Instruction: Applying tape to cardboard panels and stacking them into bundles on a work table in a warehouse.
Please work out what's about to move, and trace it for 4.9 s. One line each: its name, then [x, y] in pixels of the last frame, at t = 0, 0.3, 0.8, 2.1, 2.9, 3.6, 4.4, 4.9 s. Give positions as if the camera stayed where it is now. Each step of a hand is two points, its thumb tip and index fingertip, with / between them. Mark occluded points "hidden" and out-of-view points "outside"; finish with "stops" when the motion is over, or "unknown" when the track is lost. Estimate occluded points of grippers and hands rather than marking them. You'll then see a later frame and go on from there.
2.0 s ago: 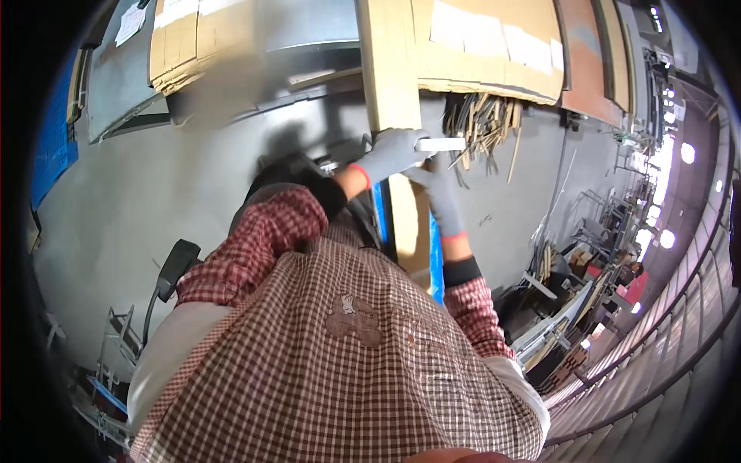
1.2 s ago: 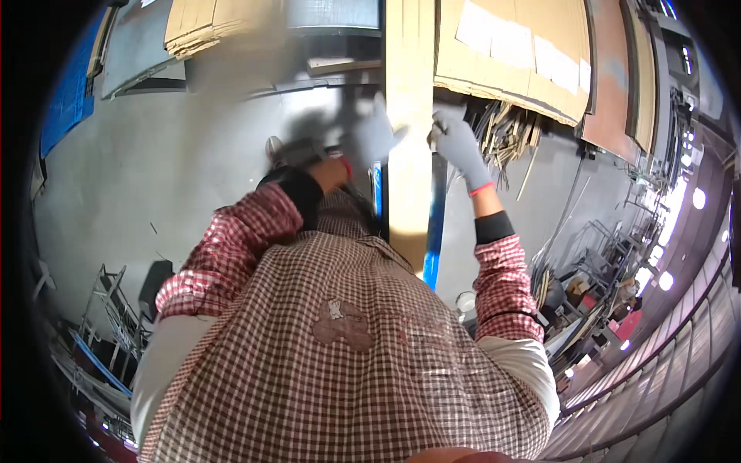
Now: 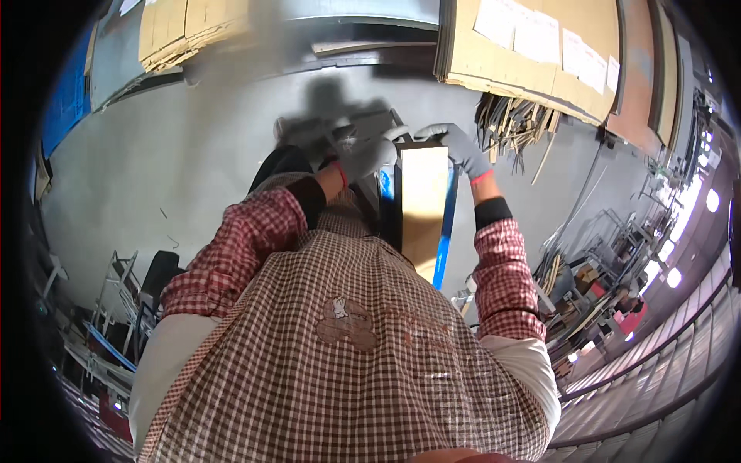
white tape roll: [399, 134] [386, 126] [474, 170] [451, 130] [424, 219] [473, 170] [536, 48] [512, 141]
long cardboard panel bundle: [424, 208] [414, 243] [424, 231] [422, 222] hidden outside outside outside
long cardboard panel bundle: [478, 41] [478, 41] [478, 41] [478, 41] [478, 41] [478, 41] outside [471, 67]
left hand: [395, 159]/[401, 140] [390, 154]/[396, 146] [456, 169]/[461, 156] [411, 148]/[408, 132] outside [329, 53]/[334, 23] [452, 55]/[455, 56] [454, 168]/[434, 151]
right hand: [431, 149]/[424, 140] [408, 168]/[451, 137] [467, 185]/[485, 165] [457, 135]/[461, 131] [444, 220]/[448, 205] [459, 166]/[463, 165] [510, 41]/[511, 36] [466, 137]/[492, 125]

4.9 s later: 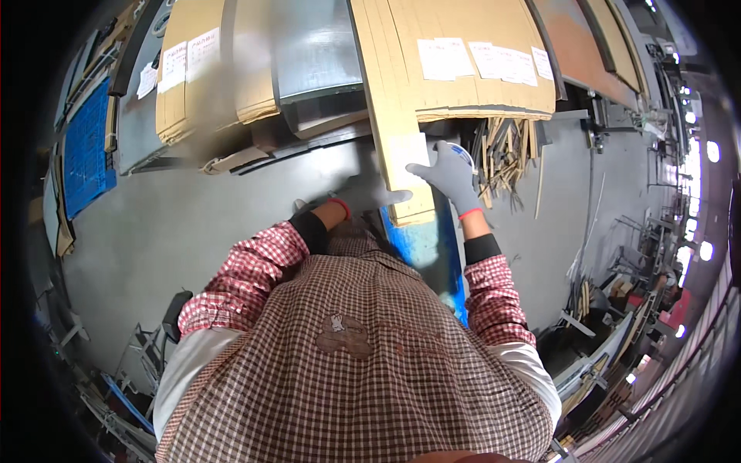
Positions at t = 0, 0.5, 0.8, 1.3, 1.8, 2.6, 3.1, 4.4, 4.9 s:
white tape roll: [460, 159] [402, 185] [399, 181] [396, 177] [429, 161] [409, 194] hidden [431, 155] [397, 202]
long cardboard panel bundle: [390, 104] [393, 110] [404, 135] [399, 121] [393, 115] [393, 115] [418, 161] [400, 152] [386, 150]
left hand: [410, 196]/[395, 190] [375, 200]/[382, 170] [372, 189]/[370, 187] [377, 182]/[385, 175] [426, 179]/[423, 155] [404, 215]/[397, 178] [379, 192]/[376, 189] [409, 182]/[389, 155] [379, 210]/[382, 189]
right hand: [413, 167]/[440, 153] [410, 208]/[395, 191] [413, 164]/[407, 157] [394, 187]/[422, 155] [436, 165]/[432, 156] [437, 210]/[417, 202] [412, 158]/[419, 158] [432, 167]/[428, 160] [420, 198]/[401, 189]

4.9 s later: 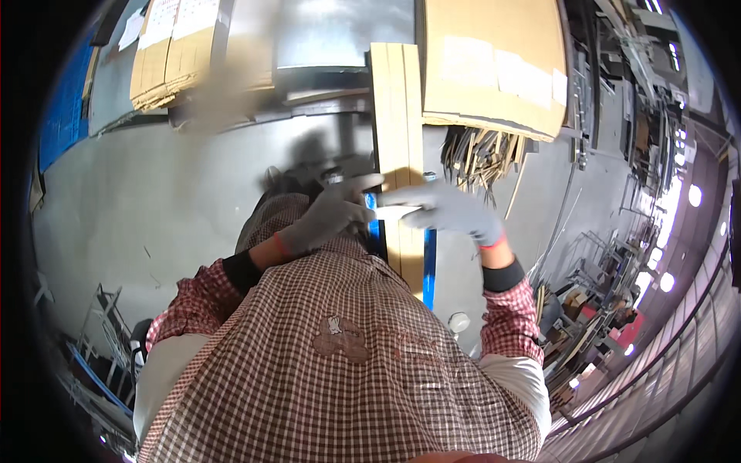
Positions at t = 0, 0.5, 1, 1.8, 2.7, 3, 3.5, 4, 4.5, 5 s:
white tape roll: [391, 206] [420, 191] [442, 180] [431, 190] hidden hidden [448, 161] [437, 159] [431, 159] hidden
long cardboard panel bundle: [399, 156] [399, 156] [399, 156] [398, 191] [397, 196] [412, 222] [412, 222] [412, 222] [400, 219] outside
left hand: [371, 212]/[374, 186] [371, 173]/[367, 171] [425, 182]/[428, 173] [394, 192]/[376, 165] [371, 169]/[370, 167] [372, 184]/[368, 182] [439, 173]/[437, 156] [431, 171]/[439, 146] [393, 162]/[395, 158] outside
right hand: [417, 208]/[399, 194] [413, 161]/[435, 139] [442, 190]/[458, 172] [429, 190]/[429, 192] [403, 153]/[399, 148] [412, 159]/[429, 143] [430, 182]/[448, 158] [437, 160]/[432, 158] [419, 157]/[429, 159] [356, 149]/[368, 117]

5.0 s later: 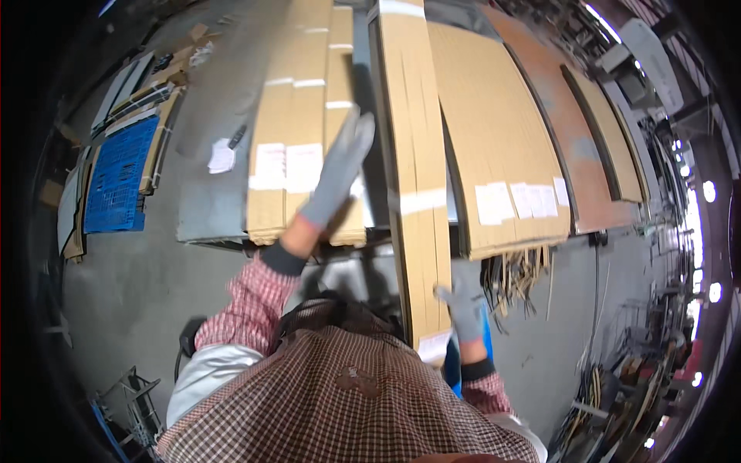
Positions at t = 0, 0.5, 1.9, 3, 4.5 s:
white tape roll: hidden hidden [517, 200] [506, 275] [511, 285]
long cardboard panel bundle: [418, 174] [327, 103] [343, 117] stops
long cardboard panel bundle: [475, 150] [475, 150] [478, 173] [488, 227] [483, 244]
left hand: [361, 133]/[364, 120] [257, 287]/[263, 279] [470, 218]/[467, 220] [485, 307]/[461, 310] [497, 295]/[500, 288]
right hand: [434, 286]/[436, 262] [342, 107]/[341, 120] [503, 213]/[502, 207] [493, 291]/[490, 284] [488, 298]/[500, 277]

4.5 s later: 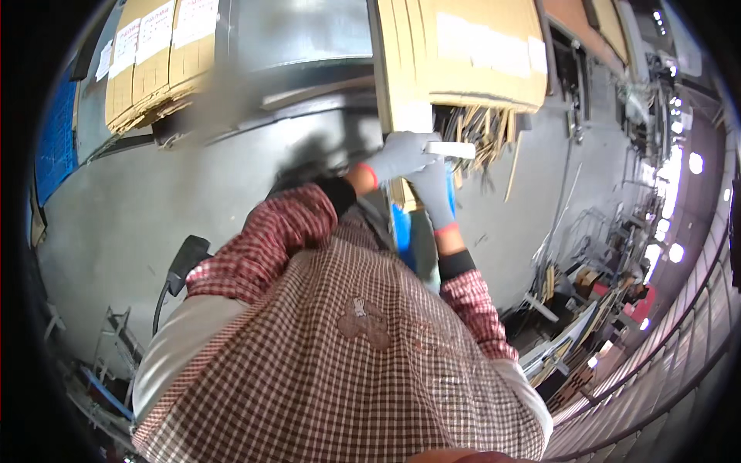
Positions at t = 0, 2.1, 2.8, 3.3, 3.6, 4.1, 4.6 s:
white tape roll: [449, 149] [366, 156] [451, 140] [445, 163] [440, 187] [427, 166] [416, 149]
long cardboard panel bundle: [405, 87] [411, 101] [405, 47] [411, 79] [407, 107] [411, 105] [412, 99]
left hand: [429, 160]/[434, 152] [353, 158]/[359, 158] [433, 175]/[437, 155] [416, 179]/[398, 149] [430, 189]/[425, 148] [392, 163]/[393, 156] [410, 168]/[410, 160]
right hand: [414, 162]/[433, 136] [392, 173]/[427, 137] [447, 145]/[446, 139] [449, 172]/[447, 172] [441, 203]/[419, 179] [419, 134]/[415, 133] [405, 170]/[428, 142]

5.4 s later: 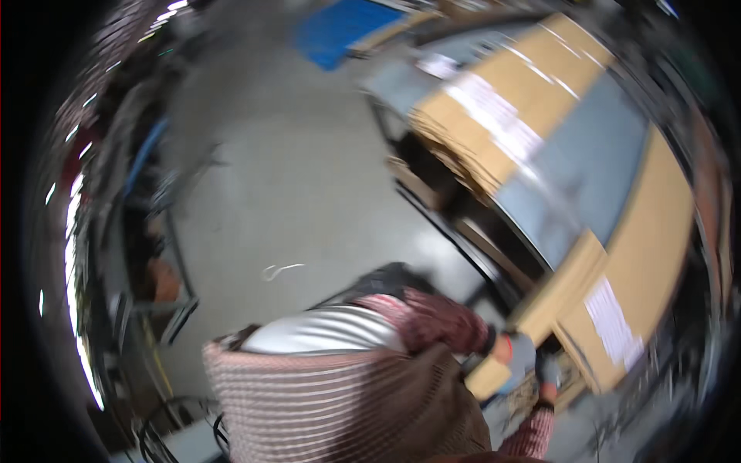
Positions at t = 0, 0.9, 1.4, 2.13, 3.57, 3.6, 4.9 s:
white tape roll: hidden [496, 351] [488, 308] [521, 356] [503, 371] [501, 374] [611, 307]
long cardboard panel bundle: [544, 313] [504, 367] [504, 367] [504, 367] [552, 108] [552, 108] [501, 134]
long cardboard panel bundle: [617, 266] [617, 266] [617, 266] [617, 266] [617, 266] [617, 266] [643, 310]
left hand: [523, 363]/[521, 355] [489, 357]/[506, 323] [474, 329]/[475, 327] [514, 357]/[517, 350] [545, 146]/[546, 137] [544, 144]/[544, 135] [568, 290]/[565, 292]
right hand: [541, 345]/[542, 344] [497, 369]/[492, 349] [523, 336]/[532, 331] [513, 364]/[522, 356] [518, 380]/[526, 373] [515, 382]/[523, 376] [597, 303]/[600, 297]

